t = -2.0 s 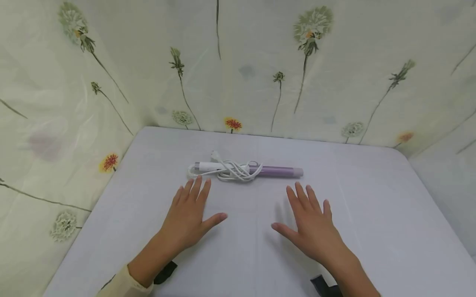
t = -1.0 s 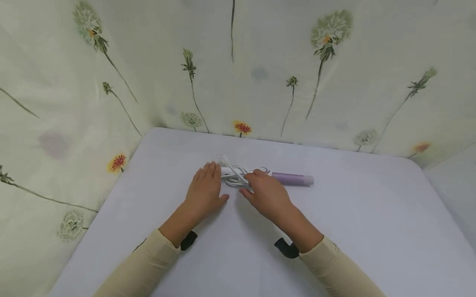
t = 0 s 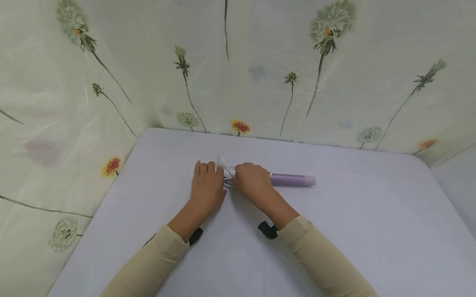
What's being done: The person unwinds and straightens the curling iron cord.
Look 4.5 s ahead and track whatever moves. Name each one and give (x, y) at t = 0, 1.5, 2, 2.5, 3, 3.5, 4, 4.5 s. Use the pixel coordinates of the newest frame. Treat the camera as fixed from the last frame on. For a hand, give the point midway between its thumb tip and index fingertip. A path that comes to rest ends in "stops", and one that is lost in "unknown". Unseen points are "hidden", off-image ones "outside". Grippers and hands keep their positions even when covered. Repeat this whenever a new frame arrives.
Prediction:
purple and white curling iron with cord: (259, 177) (263, 167) (269, 191) (266, 188) (258, 174) (245, 159) (239, 153) (253, 157)
left hand: (231, 181) (239, 176) (241, 197) (241, 192) (240, 186) (234, 177) (232, 176) (243, 181)
right hand: (248, 179) (298, 190) (334, 156) (358, 168) (330, 242) outside (336, 244) (295, 207)

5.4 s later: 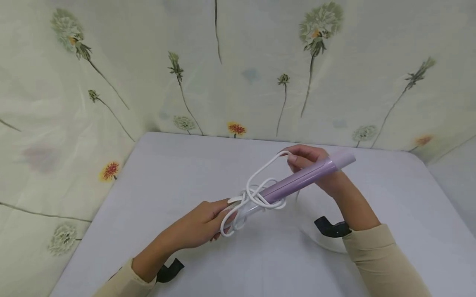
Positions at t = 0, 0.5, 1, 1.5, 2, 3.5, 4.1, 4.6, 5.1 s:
purple and white curling iron with cord: (266, 196) (269, 210) (257, 190) (254, 191) (256, 199) (251, 176) (261, 192) (267, 219) (266, 214)
left hand: (247, 213) (243, 223) (237, 208) (232, 211) (232, 216) (239, 200) (247, 206) (248, 223) (248, 224)
right hand: (291, 158) (331, 169) (353, 221) (337, 217) (365, 166) (239, 223) (264, 209) (303, 176) (364, 202)

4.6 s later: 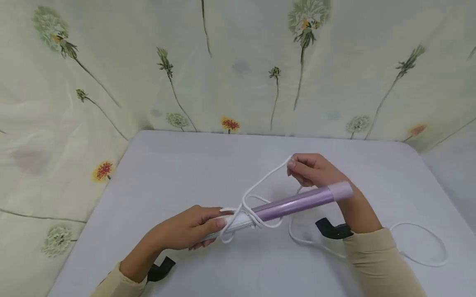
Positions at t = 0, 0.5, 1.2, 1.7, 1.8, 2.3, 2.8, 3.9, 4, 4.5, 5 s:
purple and white curling iron with cord: (260, 214) (259, 208) (245, 189) (252, 202) (254, 206) (254, 209) (237, 178) (216, 160) (221, 163) (249, 177) (259, 204)
left hand: (242, 218) (242, 219) (232, 203) (236, 217) (237, 222) (236, 223) (222, 200) (214, 189) (217, 191) (238, 193) (243, 208)
right hand: (296, 169) (355, 193) (335, 220) (335, 173) (340, 160) (366, 144) (394, 161) (363, 189) (352, 181) (248, 207) (276, 171)

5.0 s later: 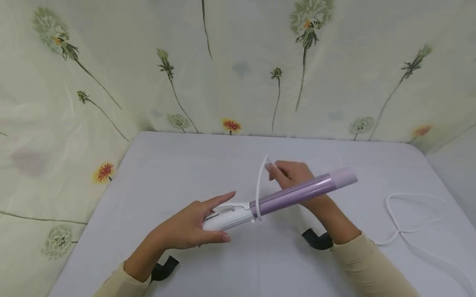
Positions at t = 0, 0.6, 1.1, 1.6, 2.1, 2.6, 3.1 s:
purple and white curling iron with cord: (259, 207) (242, 199) (206, 166) (211, 170) (246, 232) (246, 223) (245, 211)
left hand: (243, 212) (228, 213) (212, 192) (214, 198) (227, 228) (228, 220) (229, 216)
right hand: (277, 174) (332, 156) (320, 212) (323, 189) (305, 159) (277, 152) (280, 164)

